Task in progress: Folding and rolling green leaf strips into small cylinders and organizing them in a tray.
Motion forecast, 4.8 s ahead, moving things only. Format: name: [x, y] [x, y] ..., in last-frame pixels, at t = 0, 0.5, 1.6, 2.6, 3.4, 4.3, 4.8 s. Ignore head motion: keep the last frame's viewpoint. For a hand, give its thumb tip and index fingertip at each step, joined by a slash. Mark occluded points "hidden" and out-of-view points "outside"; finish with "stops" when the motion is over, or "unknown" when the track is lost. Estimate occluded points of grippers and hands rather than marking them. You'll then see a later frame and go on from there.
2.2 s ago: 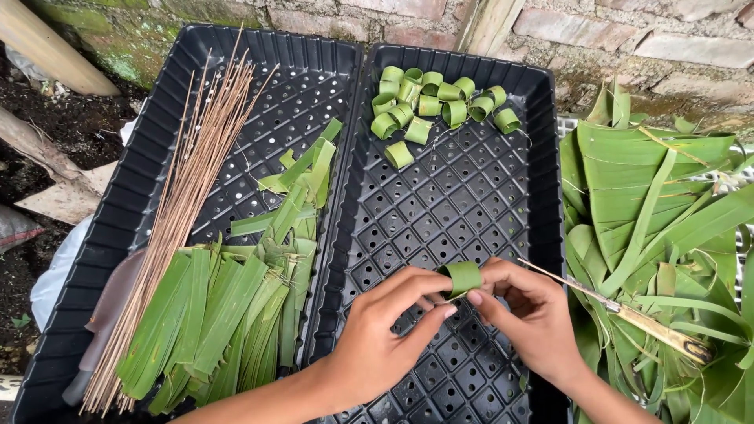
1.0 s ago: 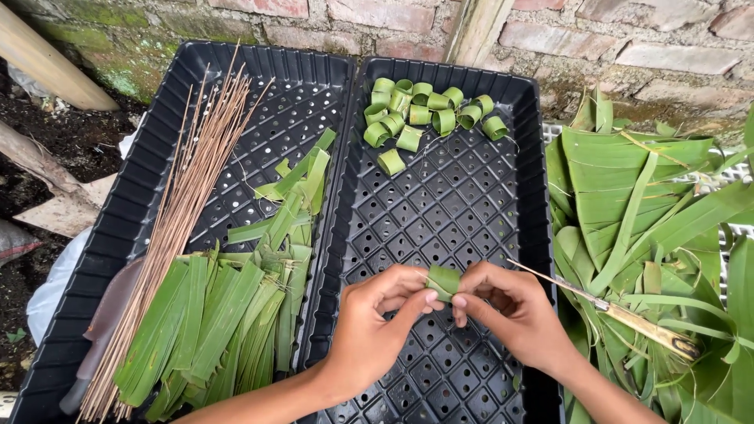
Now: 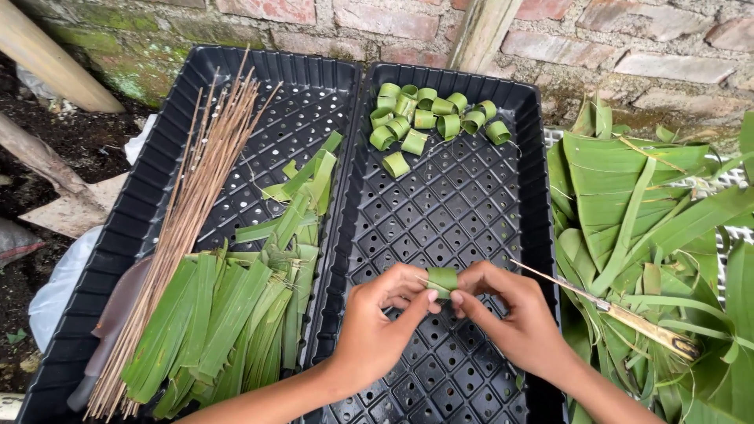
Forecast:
green leaf strip rolled into a ring: [442, 281] [466, 261] [490, 246] [486, 249] [480, 265] [482, 265] [466, 273]
thin brown stick: [583, 293] [616, 307] [609, 289] [605, 298] hidden hidden [491, 287]
left hand: [436, 294]/[434, 288] [463, 269]/[469, 266] [489, 256]/[492, 244] [481, 249]/[488, 249] [473, 252]/[489, 259] [487, 283]/[490, 285] [462, 266]/[470, 278]
right hand: [452, 298]/[449, 300] [543, 280]/[536, 270] [509, 268]/[511, 277] [510, 263]/[505, 269] [500, 272]/[500, 289] [502, 278]/[499, 291] [481, 296]/[492, 292]

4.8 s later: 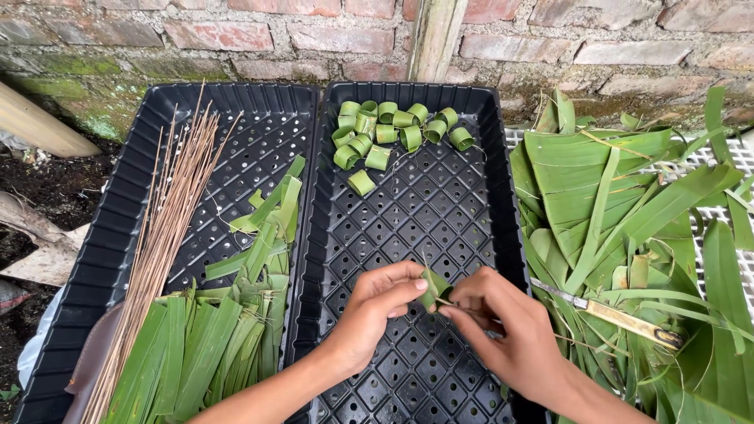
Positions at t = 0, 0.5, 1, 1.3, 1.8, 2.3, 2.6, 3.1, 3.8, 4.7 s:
green leaf strip rolled into a ring: [432, 290] [451, 290] [442, 274] [418, 278] [410, 275] [403, 271] stops
thin brown stick: [450, 305] [469, 307] [454, 288] [450, 290] [443, 294] [431, 328] [431, 336] [548, 313] hidden hidden
left hand: [424, 285]/[433, 295] [442, 292]/[452, 292] [437, 289]/[445, 285] [417, 279]/[426, 284] [420, 298]/[428, 281] [416, 325]/[424, 339] [408, 331]/[416, 344] [342, 355]/[355, 346] [194, 375]/[192, 342] [201, 374]/[205, 347]
right hand: [444, 314]/[453, 309] [469, 315]/[472, 316] [459, 295]/[451, 317] [462, 287]/[458, 287] [446, 303]/[442, 305] [427, 338]/[431, 344] [427, 349]/[431, 352] [426, 343]/[429, 327] [231, 317]/[228, 297] [229, 300]/[223, 288]

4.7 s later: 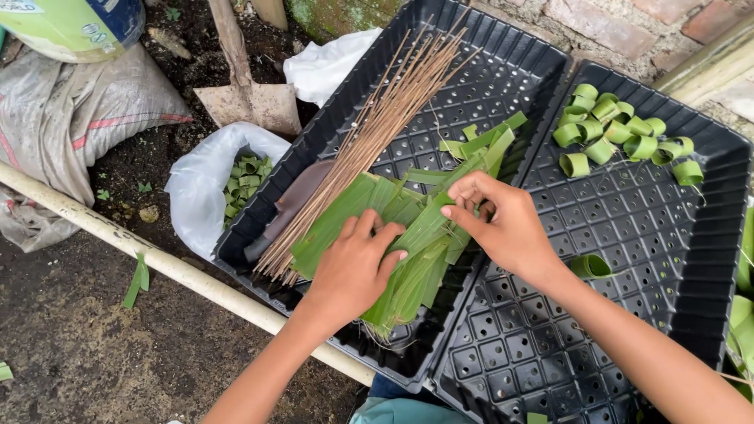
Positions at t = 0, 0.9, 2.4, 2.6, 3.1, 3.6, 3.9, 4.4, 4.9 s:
thin brown stick: hidden [712, 378] [712, 378] [712, 378] [712, 378] [712, 378] [712, 378] [703, 376] [715, 348]
green leaf strip rolled into a ring: [434, 221] [492, 266] [665, 304] [646, 297] [649, 295] [681, 292] [655, 286] [588, 253] [594, 254]
left hand: [395, 256]/[400, 236] [480, 275]/[493, 272] [643, 294]/[662, 286] [628, 288]/[652, 279] [632, 293]/[657, 281] [680, 313]/[696, 294] [652, 296]/[658, 290] [582, 257]/[585, 257] [589, 260]/[593, 253]
right hand: [451, 208]/[450, 195] [514, 220]/[499, 205] [664, 321]/[682, 302] [639, 328]/[666, 299] [656, 319]/[661, 308] [678, 305]/[670, 303] [655, 297]/[645, 297] [586, 346]/[596, 326] [607, 323]/[616, 333]

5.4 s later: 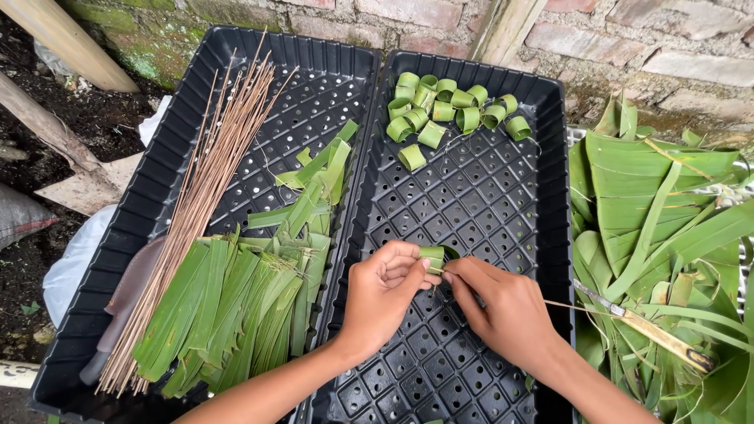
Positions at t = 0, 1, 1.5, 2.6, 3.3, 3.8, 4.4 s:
thin brown stick: [560, 304] [619, 318] [627, 299] [605, 330] [593, 319] [590, 316] [581, 316]
green leaf strip rolled into a ring: [431, 258] [464, 253] [457, 241] [457, 249] [465, 248] [460, 251] [452, 246]
left hand: [428, 266]/[430, 260] [465, 271]/[466, 263] [447, 235]/[461, 235] [444, 242]/[464, 246] [466, 268]/[474, 267] [450, 246]/[467, 244] [438, 243]/[454, 245]
right hand: [456, 278]/[448, 280] [470, 271]/[483, 288] [477, 239]/[470, 254] [477, 248]/[473, 269] [478, 258]/[488, 272] [480, 257]/[483, 265] [476, 259]/[479, 273]

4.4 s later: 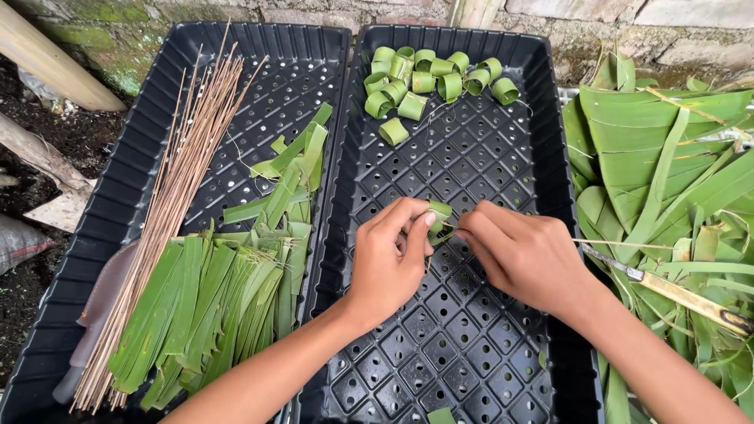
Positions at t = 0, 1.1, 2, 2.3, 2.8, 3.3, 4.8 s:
thin brown stick: [575, 240] [586, 248] [584, 252] [582, 257] [585, 266] [570, 235] [473, 265]
left hand: [423, 213]/[440, 214] [457, 225]/[465, 221] [448, 225]/[447, 215] [446, 231]/[449, 241] [450, 233]/[451, 239] [463, 251]/[462, 254] [421, 283]/[420, 281]
right hand: [466, 225]/[470, 241] [475, 223]/[468, 242] [476, 230]/[474, 230] [473, 227]/[473, 241] [474, 226]/[469, 230] [497, 210]/[495, 218] [495, 259]/[493, 269]

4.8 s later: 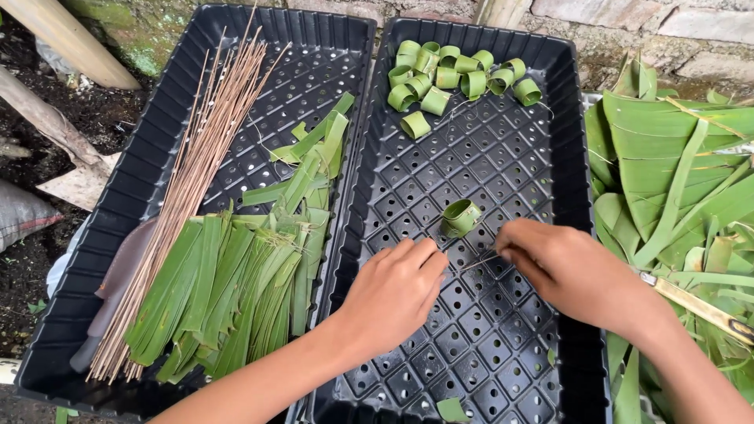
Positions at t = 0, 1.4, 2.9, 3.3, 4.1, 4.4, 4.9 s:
thin brown stick: [489, 259] hidden [574, 266] [589, 263] [577, 266] [583, 264] [592, 262]
green leaf strip: hidden [233, 239] [438, 252] [457, 250] [447, 249] [441, 248] [462, 240]
left hand: [438, 274]/[437, 272] [227, 273]/[227, 256] [436, 266]/[436, 270] [451, 267]/[449, 275] [429, 244]/[448, 243] [440, 248]/[448, 238] [439, 249]/[434, 241]
right hand: [511, 254]/[509, 264] [245, 216]/[236, 210] [473, 254]/[446, 247] [468, 247]/[460, 214] [465, 278]/[451, 258] [465, 277]/[465, 245] [471, 257]/[477, 258]

